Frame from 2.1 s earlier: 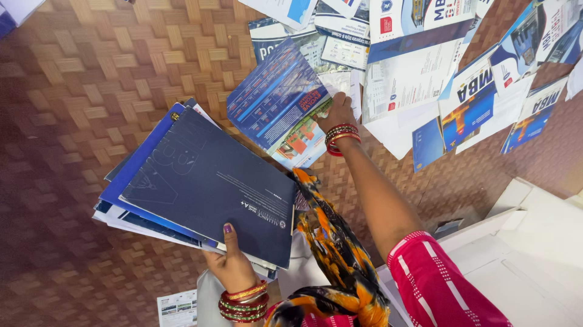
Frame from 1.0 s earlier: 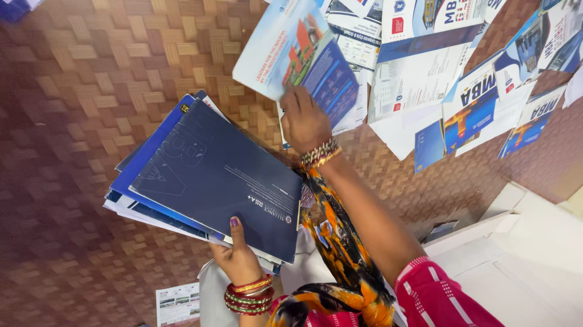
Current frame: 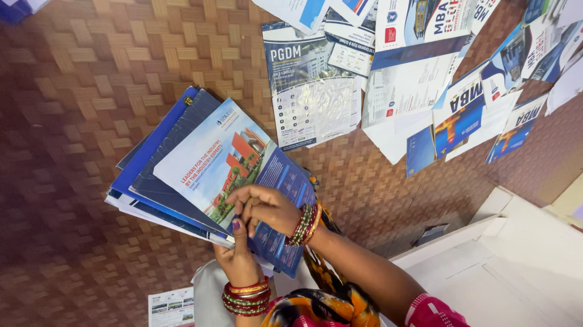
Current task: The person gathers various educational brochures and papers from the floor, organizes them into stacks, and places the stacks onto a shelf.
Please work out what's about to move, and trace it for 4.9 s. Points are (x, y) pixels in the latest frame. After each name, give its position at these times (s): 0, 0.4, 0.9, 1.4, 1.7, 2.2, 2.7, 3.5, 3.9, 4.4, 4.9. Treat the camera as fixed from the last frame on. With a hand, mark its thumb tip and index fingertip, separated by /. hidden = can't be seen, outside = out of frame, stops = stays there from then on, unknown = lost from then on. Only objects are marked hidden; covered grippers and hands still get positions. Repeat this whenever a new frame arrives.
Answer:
thick stack of brochures: (205, 177) (208, 176) (228, 173) (236, 194) (236, 167) (327, 315) hidden hidden hidden outside hidden
blue brochure with orange building picture: (237, 182) (240, 183) (268, 197) (221, 166) (217, 137) outside hidden hidden hidden outside outside
left hand: (238, 222)/(229, 209) (233, 224)/(223, 210) (239, 247)/(234, 227) (189, 200)/(175, 176) (176, 169)/(176, 157) outside/(209, 301) unknown
right hand: (250, 212)/(229, 199) (267, 161)/(272, 119) (308, 174)/(299, 146) (285, 173)/(277, 155) (272, 134)/(273, 128) (394, 272)/(390, 220) unknown

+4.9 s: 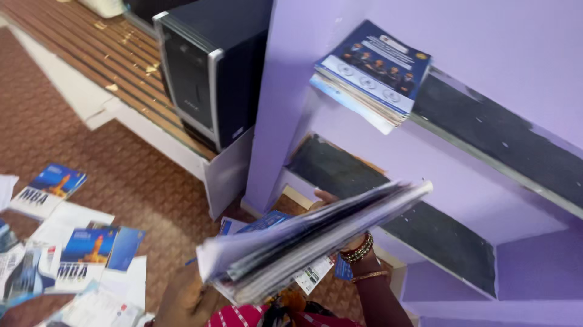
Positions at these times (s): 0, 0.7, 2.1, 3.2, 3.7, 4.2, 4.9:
thick stack of brochures: (305, 241) (342, 205) (448, 166) (463, 142) stops
blue brochure with orange building picture: (239, 265) (338, 214) (448, 161) (466, 139) (467, 139) (461, 139) (467, 139)
left hand: (219, 275)/(231, 256) (300, 215)/(305, 183) (403, 171)/(382, 139) (403, 162)/(414, 165) (425, 172)/(431, 175) (417, 182)/(422, 180) (417, 177)/(419, 168)
right hand: (343, 224)/(320, 197) (373, 257)/(388, 238) (487, 182)/(486, 174) (471, 198)/(472, 172) (472, 197)/(474, 167) (462, 209)/(469, 171) (472, 178)/(478, 157)

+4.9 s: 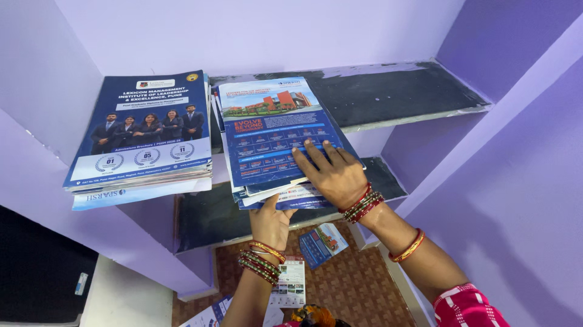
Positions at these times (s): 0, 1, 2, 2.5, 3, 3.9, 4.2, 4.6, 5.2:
thick stack of brochures: (282, 144) (278, 154) (268, 125) (267, 125) (258, 122) (257, 124) (261, 124) (275, 139) (275, 139)
blue brochure with orange building picture: (281, 134) (283, 145) (266, 116) (265, 119) (257, 118) (255, 119) (258, 118) (266, 118) hidden
left hand: (277, 192)/(273, 179) (272, 194)/(273, 182) (261, 152)/(260, 143) (276, 185)/(277, 177) (276, 166)/(245, 145) (252, 176)/(250, 146) (260, 175)/(254, 143) (240, 310)/(224, 302) outside
right hand: (308, 168)/(296, 150) (311, 192)/(295, 169) (297, 158)/(281, 138) (312, 170)/(288, 141) (312, 139)/(296, 124) (313, 139)/(298, 130) (314, 137)/(301, 130) (285, 236)/(276, 238) outside

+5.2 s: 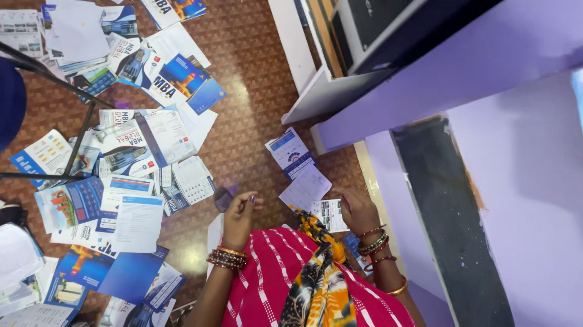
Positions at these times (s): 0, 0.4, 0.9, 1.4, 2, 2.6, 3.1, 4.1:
white printed form: (305, 189) (305, 189) (305, 189) (305, 189) (305, 189) (307, 192) (270, 172) (259, 170)
white and blue flyer with gear diagram: (290, 153) (290, 153) (290, 153) (290, 153) (290, 153) (290, 153) (290, 153) (283, 176)
left hand: (252, 199)/(256, 194) (204, 163)/(209, 163) (259, 164)/(262, 163) (276, 189)/(279, 192) (254, 196)/(254, 197) (254, 191)/(252, 192) (244, 179)/(239, 186) (240, 180)/(235, 189)
right hand: (342, 201)/(336, 189) (305, 190)/(298, 181) (316, 225)/(317, 210) (289, 236)/(290, 227) (271, 213)/(276, 209) (275, 202)/(287, 196) (248, 202)/(250, 190) (266, 192)/(271, 183)

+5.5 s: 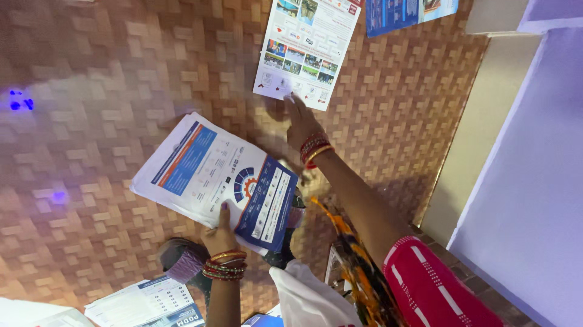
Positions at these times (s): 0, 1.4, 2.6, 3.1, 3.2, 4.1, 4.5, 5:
white and blue flyer with gear diagram: (219, 182) (211, 196) (216, 184) (174, 200) (144, 202) (199, 239) hidden hidden
white and maroon flyer with photos: (305, 47) (297, 108) (290, 111) (284, 143) (281, 168) (232, 309) (221, 305) outside
left hand: (224, 204)/(221, 200) (216, 218)/(214, 213) (221, 210)/(219, 207) (188, 224)/(188, 220) (165, 231)/(161, 227) (218, 305)/(212, 290) outside outside
right hand: (293, 128)/(286, 95) (285, 165)/(287, 157) (316, 149)/(338, 124) (323, 176)/(323, 164) (339, 194)/(321, 177) (260, 246)/(240, 216) (279, 261)/(269, 221) (195, 304)/(190, 273)

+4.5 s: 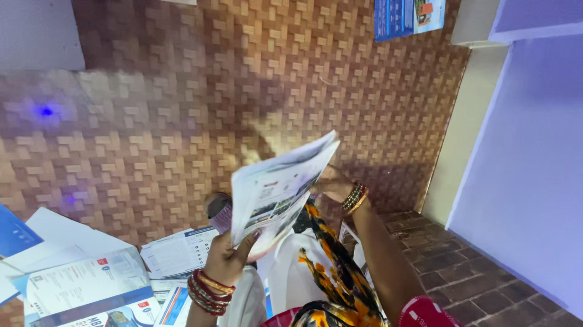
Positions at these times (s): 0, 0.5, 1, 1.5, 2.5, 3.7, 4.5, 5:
white and maroon flyer with photos: (281, 193) (227, 223) (212, 249) (255, 255) (215, 269) (266, 294) (343, 278) (335, 240)
white document with light blue header: hidden hidden hidden (289, 269) (289, 269) (289, 269) (289, 269) (289, 252)
left hand: (256, 236)/(257, 224) (211, 248)/(201, 244) (207, 283)/(201, 269) (267, 280)/(267, 261) (241, 275)/(234, 261) (290, 296)/(283, 286) (339, 281)/(332, 272) (330, 244)/(324, 231)
right hand: (312, 187)/(305, 161) (252, 210)/(248, 191) (228, 232)/(222, 216) (262, 238)/(242, 222) (180, 268)/(156, 257) (237, 305)/(227, 304) (273, 242)/(262, 243) (272, 232)/(256, 239)

